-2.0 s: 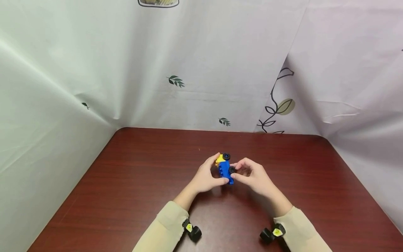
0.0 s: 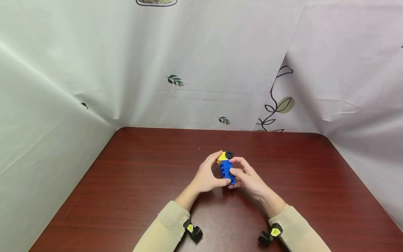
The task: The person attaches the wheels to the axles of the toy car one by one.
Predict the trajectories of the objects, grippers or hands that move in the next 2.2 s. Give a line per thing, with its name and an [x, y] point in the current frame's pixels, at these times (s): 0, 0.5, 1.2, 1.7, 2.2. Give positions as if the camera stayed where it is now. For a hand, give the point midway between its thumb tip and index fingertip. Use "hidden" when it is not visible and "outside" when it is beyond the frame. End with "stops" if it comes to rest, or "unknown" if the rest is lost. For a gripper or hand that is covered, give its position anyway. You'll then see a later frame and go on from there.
blue and yellow toy car: [227, 167] [225, 164] [223, 162] [225, 159] [226, 158]
black toy wheel: [232, 172] [232, 168] [229, 158] [235, 153] hidden
left hand: [224, 166] [221, 163] [216, 158] [213, 156] [211, 157]
right hand: [228, 167] [231, 163] [229, 170] [237, 161] [238, 161]

